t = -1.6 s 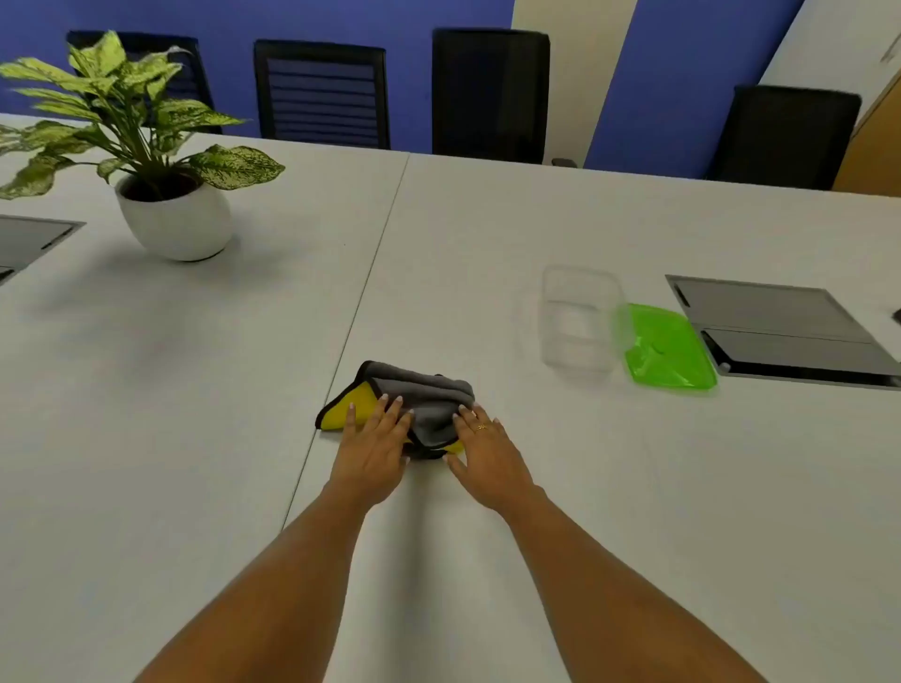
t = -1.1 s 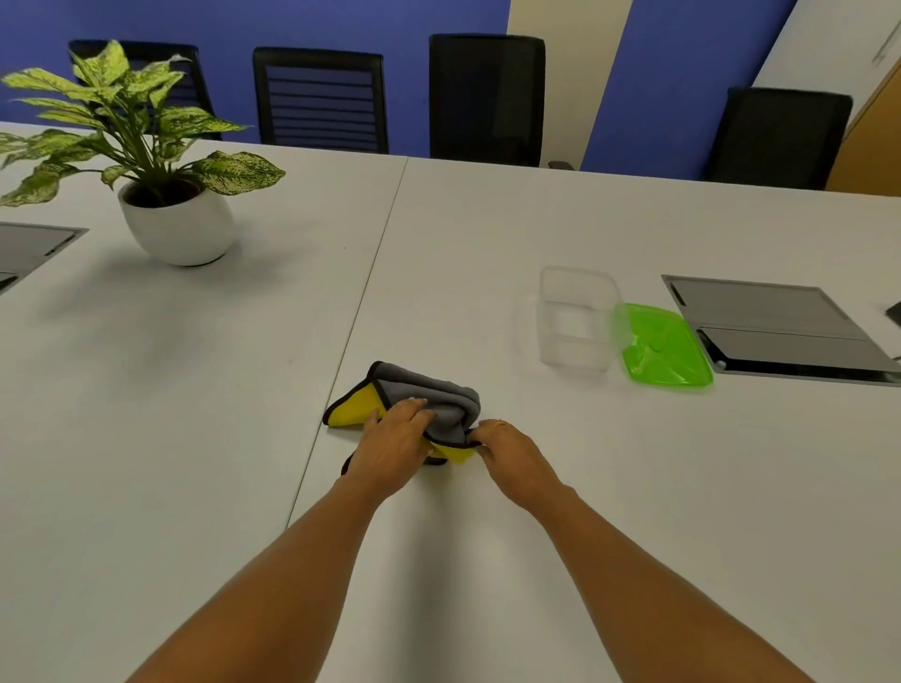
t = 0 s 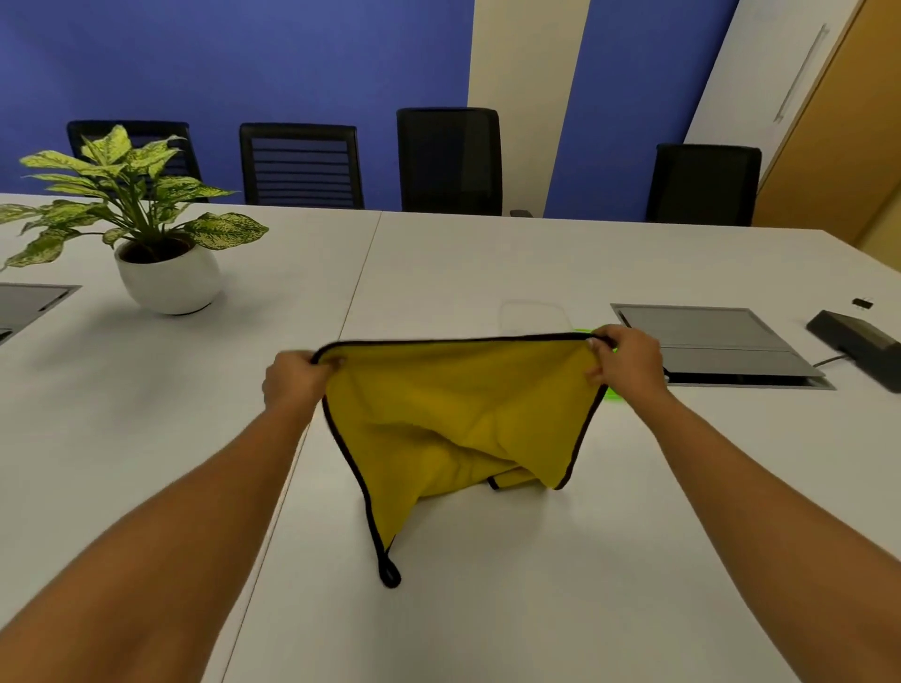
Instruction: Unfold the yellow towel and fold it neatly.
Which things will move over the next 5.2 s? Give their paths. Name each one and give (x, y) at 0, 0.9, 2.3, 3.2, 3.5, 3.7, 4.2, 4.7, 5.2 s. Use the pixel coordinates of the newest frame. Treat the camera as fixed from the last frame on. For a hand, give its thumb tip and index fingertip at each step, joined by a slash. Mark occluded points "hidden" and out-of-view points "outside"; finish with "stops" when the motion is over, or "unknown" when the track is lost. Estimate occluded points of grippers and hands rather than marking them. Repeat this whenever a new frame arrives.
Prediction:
yellow and gray towel with black trim: (453, 415) (465, 447) (451, 498) (450, 495) (449, 486) (449, 488) (449, 494) stops
left hand: (345, 360)/(334, 370) (310, 428)/(316, 411) (319, 459)/(319, 469) (330, 453)/(324, 464) (328, 439)/(324, 450) (333, 437)/(328, 449) (331, 449)/(336, 459) (334, 449)/(336, 458) (407, 440)/(413, 429)
right hand: (591, 337)/(586, 337) (620, 434)/(620, 431) (584, 448)/(581, 442) (561, 445)/(562, 452) (556, 429)/(559, 434) (555, 432)/(559, 438) (555, 447)/(556, 453) (551, 449)/(556, 453) (539, 445)/(553, 442)

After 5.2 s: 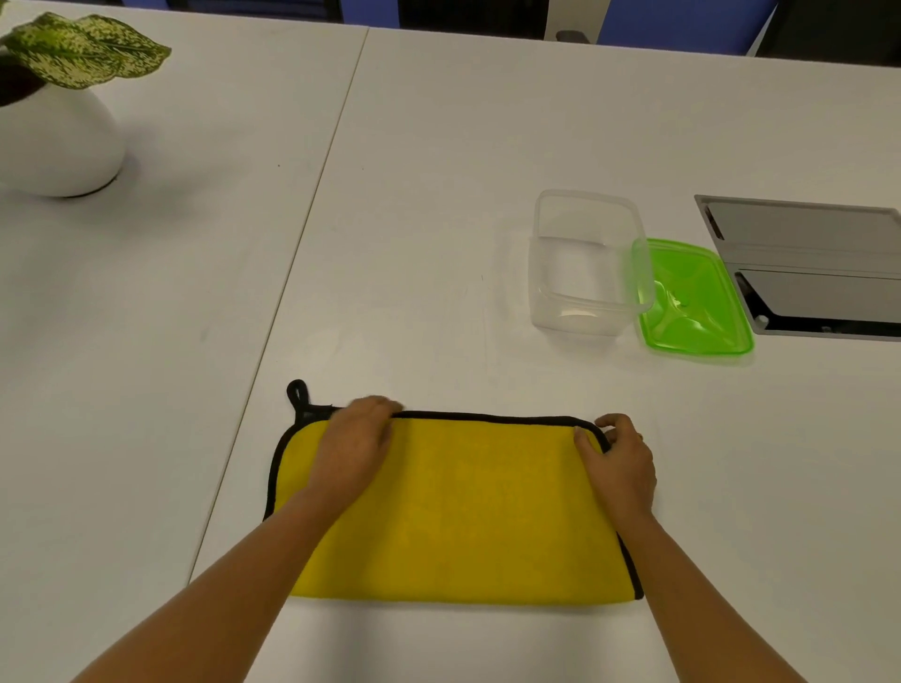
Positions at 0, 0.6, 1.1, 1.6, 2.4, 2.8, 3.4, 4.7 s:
left hand: (388, 419)/(398, 399) (457, 411)/(452, 406) (324, 434)/(310, 417) (274, 433)/(278, 439) (274, 431)/(276, 436) (394, 450)/(397, 423) (430, 467)/(408, 415) (430, 512)/(420, 463)
right hand: (578, 428)/(597, 422) (585, 435)/(585, 451) (598, 461)/(598, 457) (617, 463)/(611, 471) (612, 459)/(610, 467) (514, 445)/(510, 427) (453, 458)/(463, 413) (430, 509)/(442, 459)

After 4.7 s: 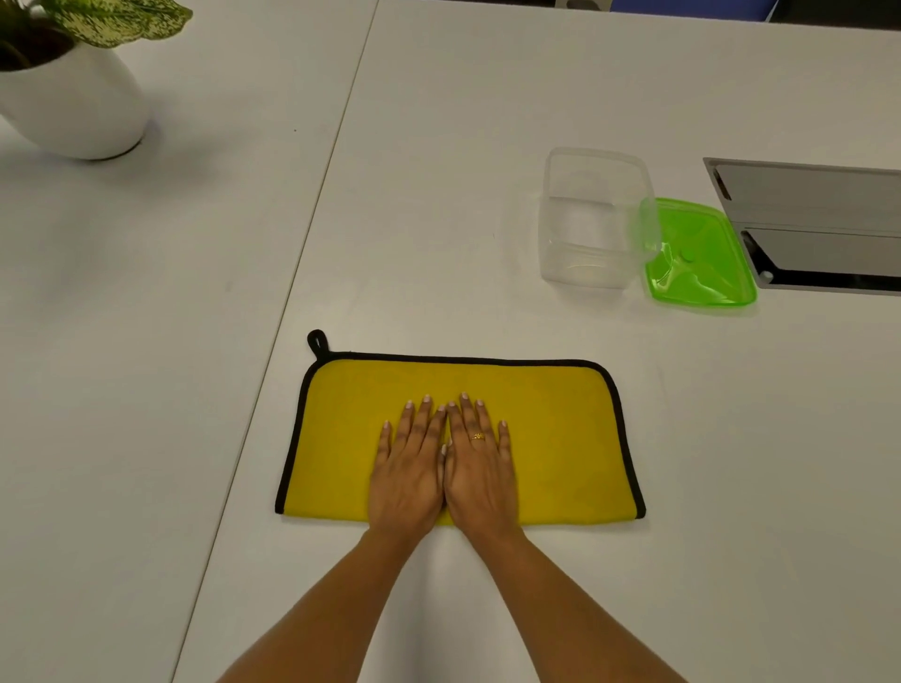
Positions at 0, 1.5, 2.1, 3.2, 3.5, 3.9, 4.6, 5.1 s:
yellow and gray towel with black trim: (459, 437) (459, 448) (518, 457) (449, 455) (433, 459) (420, 452) stops
left hand: (445, 442)/(436, 398) (350, 516)/(319, 439) (426, 494)/(405, 460) (404, 435)/(386, 397) (375, 445)/(356, 409) (357, 441)/(341, 413) (357, 432)/(338, 386) (382, 451)/(369, 404)
right hand: (446, 439)/(456, 395) (594, 478)/(620, 482) (689, 459)/(701, 448) (398, 491)/(396, 463) (371, 502)/(369, 471) (350, 504)/(361, 489) (361, 486)/(360, 486) (374, 490)/(387, 448)

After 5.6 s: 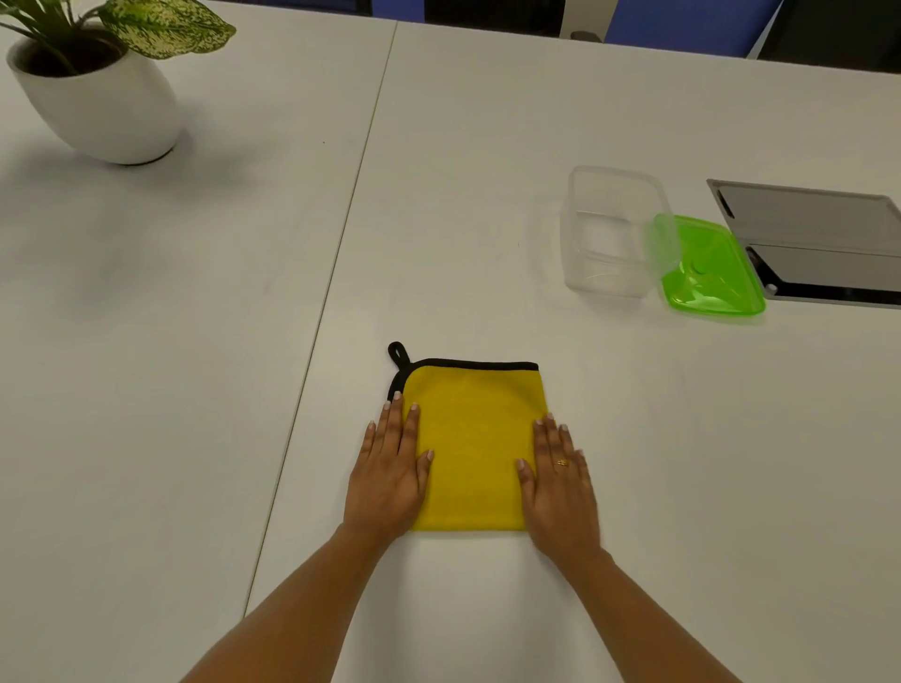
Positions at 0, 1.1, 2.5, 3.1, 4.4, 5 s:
yellow and gray towel with black trim: (472, 444) (472, 444) (473, 453) (492, 454) (477, 468) (475, 466)
left hand: (428, 447)/(408, 398) (427, 445)/(408, 398) (482, 533)/(490, 477) (422, 490)/(425, 468) (408, 432)/(389, 432) (407, 426)/(388, 425)
right hand: (518, 459)/(541, 416) (488, 404)/(499, 366) (558, 530)/(534, 495) (582, 505)/(560, 479) (554, 446)/(559, 455) (553, 445)/(562, 447)

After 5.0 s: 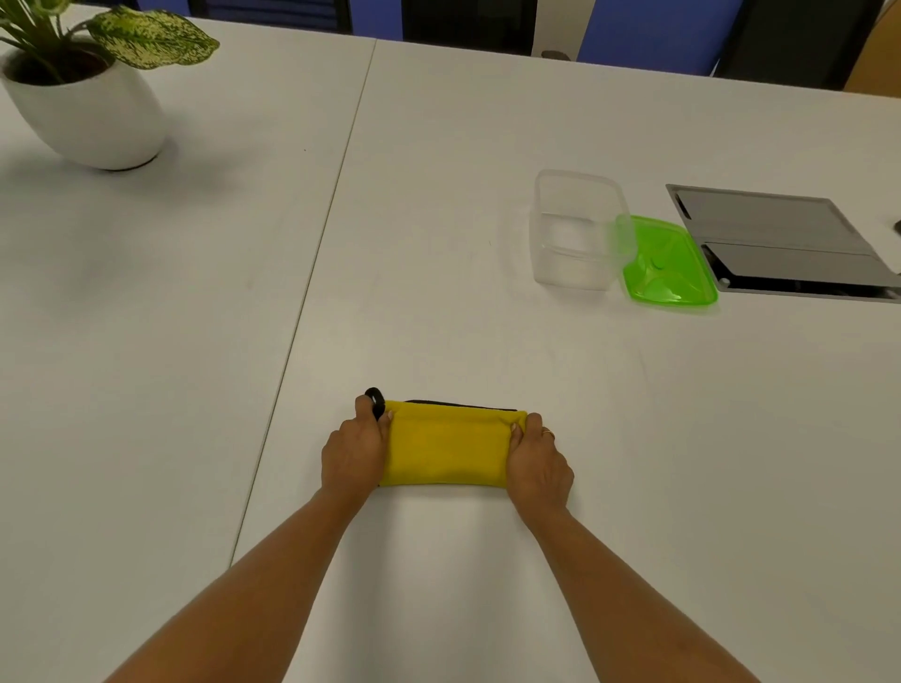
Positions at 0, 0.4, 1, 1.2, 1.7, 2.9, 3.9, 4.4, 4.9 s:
yellow and gray towel with black trim: (448, 445) (458, 439) (456, 438) (448, 436) (448, 436) (447, 430) (376, 421) (379, 423) (360, 408)
left hand: (383, 408)/(365, 409) (444, 417)/(439, 386) (457, 430)/(447, 383) (449, 428)/(443, 384) (445, 431)/(429, 396) (387, 459)/(392, 398) (402, 439)/(390, 386) (420, 437)/(393, 386) (525, 350)/(516, 311)
right hand: (521, 424)/(530, 427) (520, 419)/(529, 419) (514, 424)/(521, 413) (449, 424)/(448, 401) (451, 433)/(450, 392) (504, 457)/(489, 415) (422, 437)/(429, 394) (427, 445)/(442, 400) (576, 365)/(587, 335)

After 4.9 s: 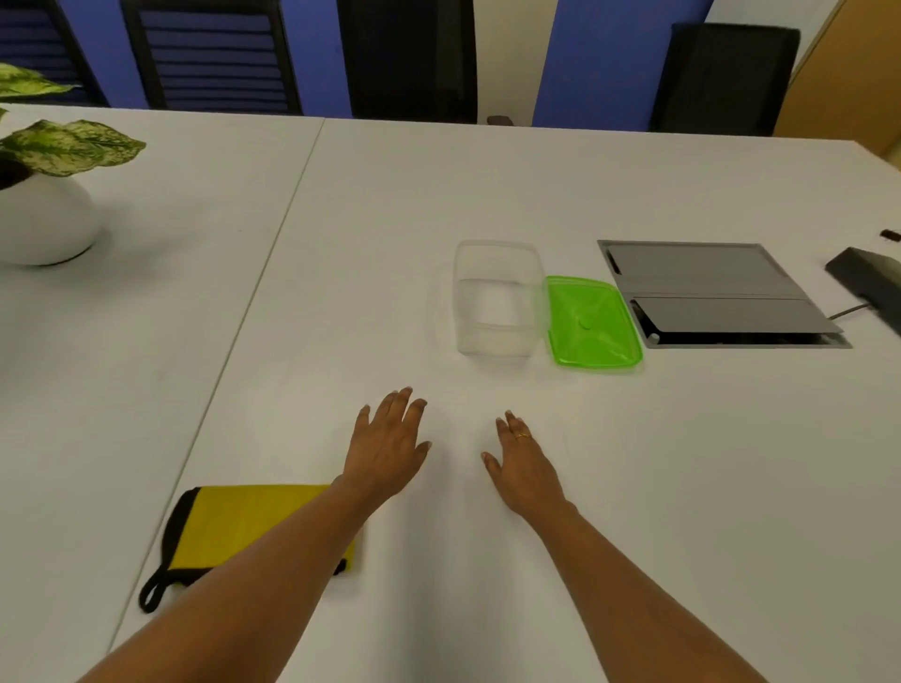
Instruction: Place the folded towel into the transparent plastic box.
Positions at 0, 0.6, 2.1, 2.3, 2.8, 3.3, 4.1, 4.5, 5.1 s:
transparent plastic box: (500, 299) (500, 294) (479, 517) (475, 549) (506, 612) (468, 587) (470, 592) (473, 595) (461, 616)
green plastic lid: (591, 323) (591, 323) (635, 525) (642, 532) (653, 538) stops
left hand: (428, 436)/(420, 394) (494, 346)/(496, 309) (382, 657)/(407, 648) outside (371, 653)/(380, 675) (350, 593)/(354, 525) (373, 639)/(373, 583) (374, 633)/(365, 573) (282, 609)/(274, 576)
right hand: (486, 445)/(500, 411) (568, 374)/(579, 345) outside/(646, 671) (653, 645)/(641, 647) (621, 545)/(608, 535) (583, 594)/(564, 573) (582, 607)/(568, 591) (579, 600)/(572, 581) (493, 559)/(476, 537)

